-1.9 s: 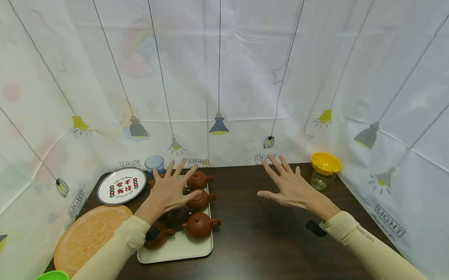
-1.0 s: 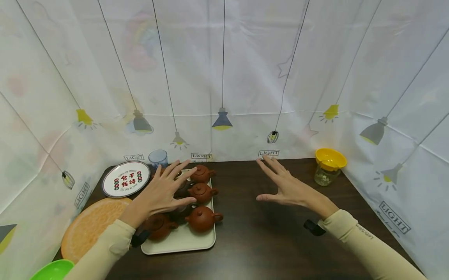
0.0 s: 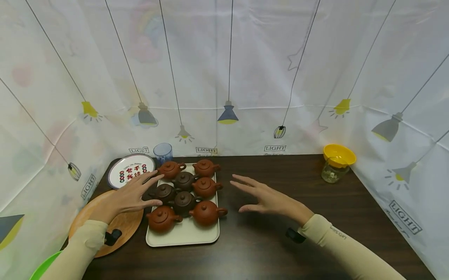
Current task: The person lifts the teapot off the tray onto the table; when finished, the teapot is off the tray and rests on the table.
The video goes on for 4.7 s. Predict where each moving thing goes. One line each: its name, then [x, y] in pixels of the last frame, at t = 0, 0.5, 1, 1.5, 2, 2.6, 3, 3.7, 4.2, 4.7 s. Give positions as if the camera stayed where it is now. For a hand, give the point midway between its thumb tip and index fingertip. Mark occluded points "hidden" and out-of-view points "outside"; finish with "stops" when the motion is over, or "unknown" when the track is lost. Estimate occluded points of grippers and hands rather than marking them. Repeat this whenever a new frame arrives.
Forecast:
round red clay teapot: [206, 213] [206, 213] [206, 213] [206, 213] [206, 212] [223, 184] [234, 161] stops
left hand: [172, 187] [168, 192] stops
right hand: [243, 195] [233, 204] [227, 208] [226, 208] [227, 209] [243, 180] [252, 161] [250, 159] [250, 159] [243, 157]

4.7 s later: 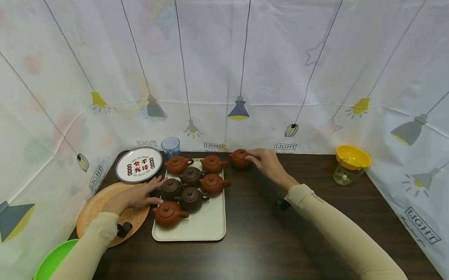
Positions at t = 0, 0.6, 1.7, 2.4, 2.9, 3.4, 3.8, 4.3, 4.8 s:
red clay teapot: [168, 214] [168, 214] [167, 214] [181, 212] [233, 182] [273, 162] stops
right hand: [252, 155] [210, 183] [192, 216] [208, 205] [255, 175] [292, 159] [291, 159] stops

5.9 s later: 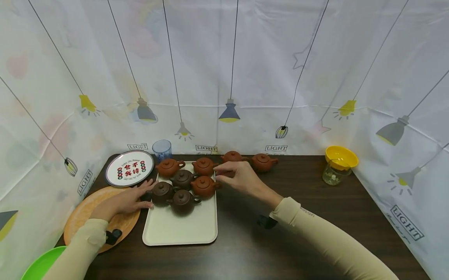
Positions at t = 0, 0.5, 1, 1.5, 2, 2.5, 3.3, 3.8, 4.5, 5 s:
dark brown clay teapot: [182, 201] [182, 201] [182, 201] [183, 200] [229, 174] [286, 162] [290, 167] stops
right hand: [223, 173] [201, 198] [200, 201] [204, 195] [250, 168] [303, 159] [308, 163] [307, 163] [298, 159] [254, 167]

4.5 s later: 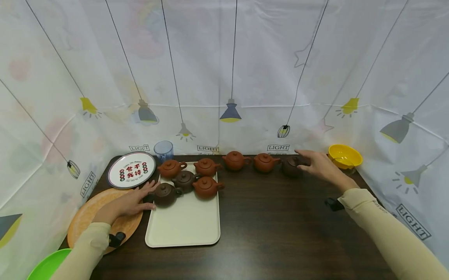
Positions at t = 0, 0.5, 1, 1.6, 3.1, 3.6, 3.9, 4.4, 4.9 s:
red clay teapot: [206, 187] [206, 187] [206, 187] [206, 188] [234, 179] stops
right hand: [301, 158] [256, 167] [226, 184] [225, 184] [253, 173] [253, 173] [252, 172] [236, 167] [198, 181]

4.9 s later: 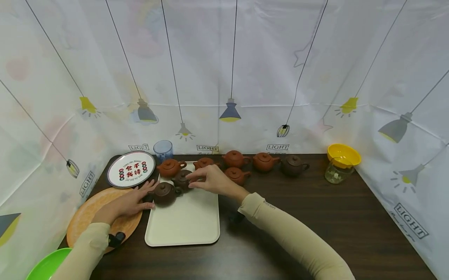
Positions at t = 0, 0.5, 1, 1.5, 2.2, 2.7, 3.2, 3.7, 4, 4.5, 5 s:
dark brown clay teapot: [164, 194] [164, 194] [164, 194] [165, 195] [228, 173] [263, 172] [264, 178] stops
right hand: [198, 180] [185, 190] [183, 191] [187, 190] [247, 170] [282, 170] [281, 174] [282, 175] [282, 175] [276, 164] [231, 162]

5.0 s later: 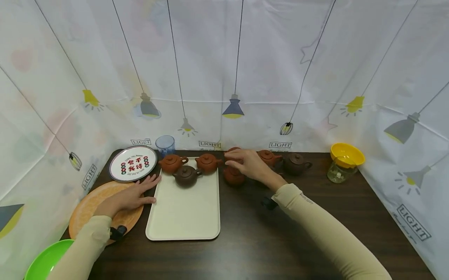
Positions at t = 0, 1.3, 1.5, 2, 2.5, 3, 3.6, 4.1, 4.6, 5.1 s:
dark brown clay teapot: [186, 176] [188, 179] [191, 180] [241, 170] [297, 172] [299, 184] [298, 183] [298, 183] [298, 183] hidden
right hand: [234, 160] [207, 173] [214, 173] [264, 167] [317, 172] [318, 180] [317, 180] [317, 179] [307, 169] [259, 158]

